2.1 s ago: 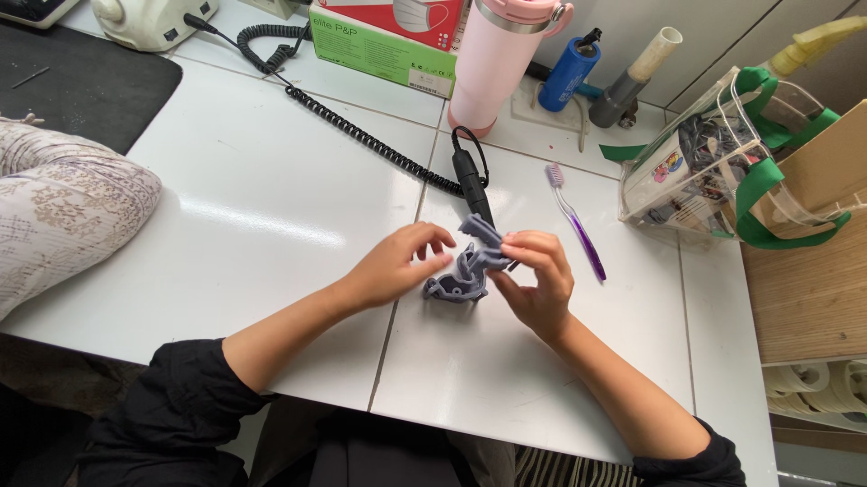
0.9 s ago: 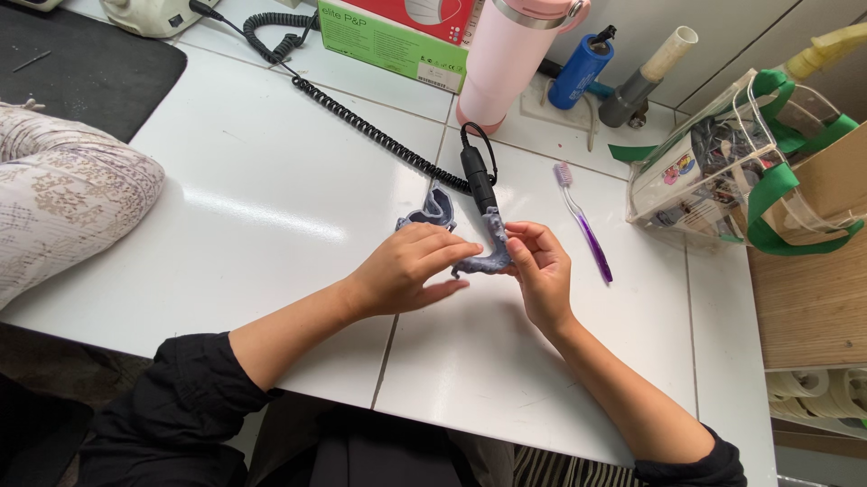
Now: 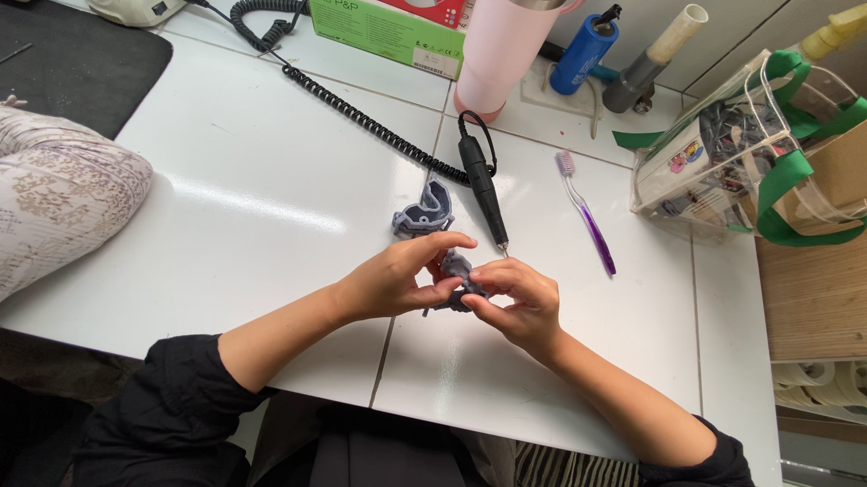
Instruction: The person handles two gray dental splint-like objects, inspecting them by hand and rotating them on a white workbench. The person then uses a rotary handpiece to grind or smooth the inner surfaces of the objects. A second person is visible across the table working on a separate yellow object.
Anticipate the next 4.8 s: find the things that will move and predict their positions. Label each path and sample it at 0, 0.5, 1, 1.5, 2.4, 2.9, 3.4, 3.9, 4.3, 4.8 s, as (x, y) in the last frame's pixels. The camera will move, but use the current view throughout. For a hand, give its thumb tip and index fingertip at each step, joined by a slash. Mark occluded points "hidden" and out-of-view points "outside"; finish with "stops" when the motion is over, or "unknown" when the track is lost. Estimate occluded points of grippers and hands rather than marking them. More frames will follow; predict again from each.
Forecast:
gray dental arch model with teeth: (457, 281) (468, 295) (480, 301) (474, 284) (450, 247) (461, 253) (457, 247) (429, 234) (419, 244) (417, 264)
black rotary handpiece with coiled cord: (482, 187) (482, 187) (482, 187) (482, 187) (492, 227) (526, 202) (556, 199) (556, 199) (552, 205) (551, 209)
left hand: (457, 289)/(474, 246) (452, 281)/(469, 258) (461, 285)/(470, 261) (450, 267)/(462, 244) (433, 229)/(440, 208) (439, 234)/(445, 209) (434, 225)/(440, 209) (431, 227)/(412, 199) (408, 211)/(412, 202) (428, 221)/(430, 222)
right hand: (467, 300)/(475, 276) (486, 287)/(482, 269) (498, 275)/(485, 270) (507, 247)/(505, 221) (514, 253)/(481, 243) (514, 231)/(506, 213) (528, 210)/(529, 212) (533, 208)/(525, 207) (520, 219)/(514, 209) (515, 223)/(511, 212)

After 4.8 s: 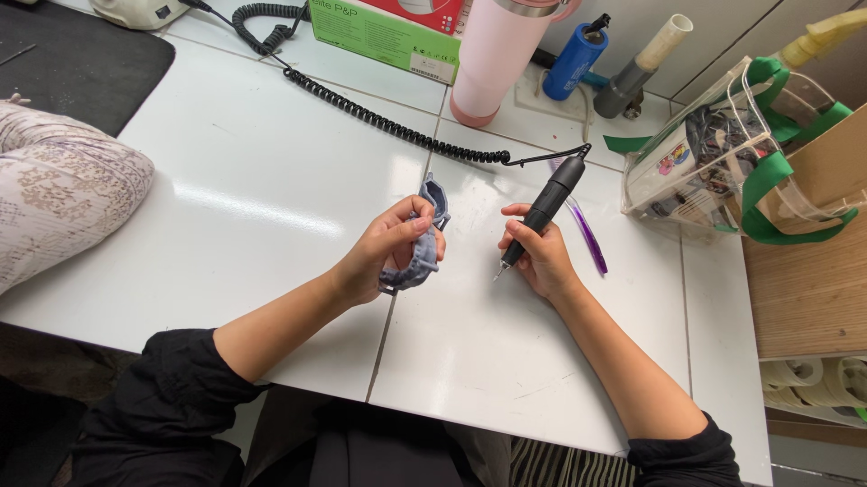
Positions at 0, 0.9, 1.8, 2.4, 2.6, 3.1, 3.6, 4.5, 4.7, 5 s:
gray dental arch model with teeth: (416, 260) (380, 256) (379, 253) (455, 288) (451, 282) stops
left hand: (426, 218)/(428, 220) (414, 224)/(435, 224) (413, 219)/(434, 224) (448, 270)/(458, 253) (438, 253)/(450, 230) (300, 114)/(295, 84) (177, 27)/outside outside stops

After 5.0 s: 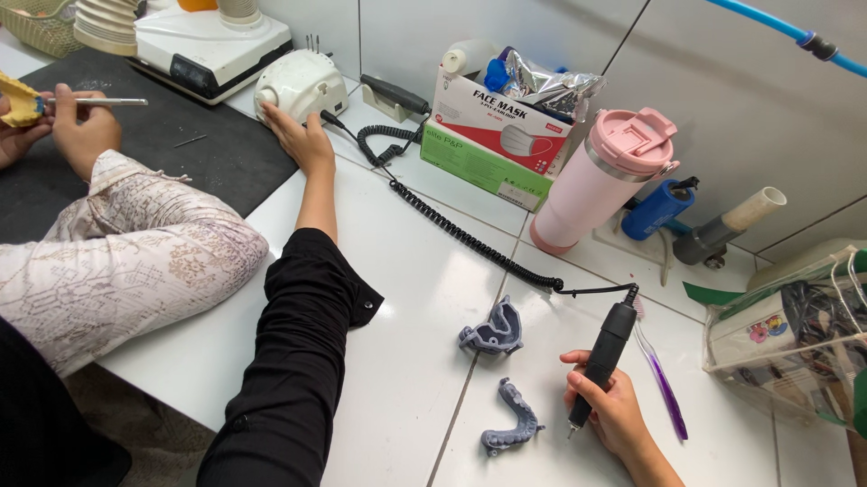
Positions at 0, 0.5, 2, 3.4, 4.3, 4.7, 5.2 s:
gray dental arch model with teeth: (516, 421) (516, 421) (516, 421) (550, 412) (554, 454) (551, 459) (551, 461)
black rotary handpiece with coiled cord: (604, 357) (606, 357) (626, 352) (691, 429) outside outside outside
left hand: (311, 115)/(262, 103) (312, 109)/(259, 102) (355, 207)/(353, 174) (544, 436)/(535, 407) outside/(546, 467) outside/(545, 472) outside/(545, 475)
right hand: (571, 374)/(564, 360) (572, 375)/(565, 361) (616, 342)/(599, 357) (656, 413)/(654, 393) (585, 472)/(609, 454) (582, 468)/(602, 453) (578, 463)/(598, 456)

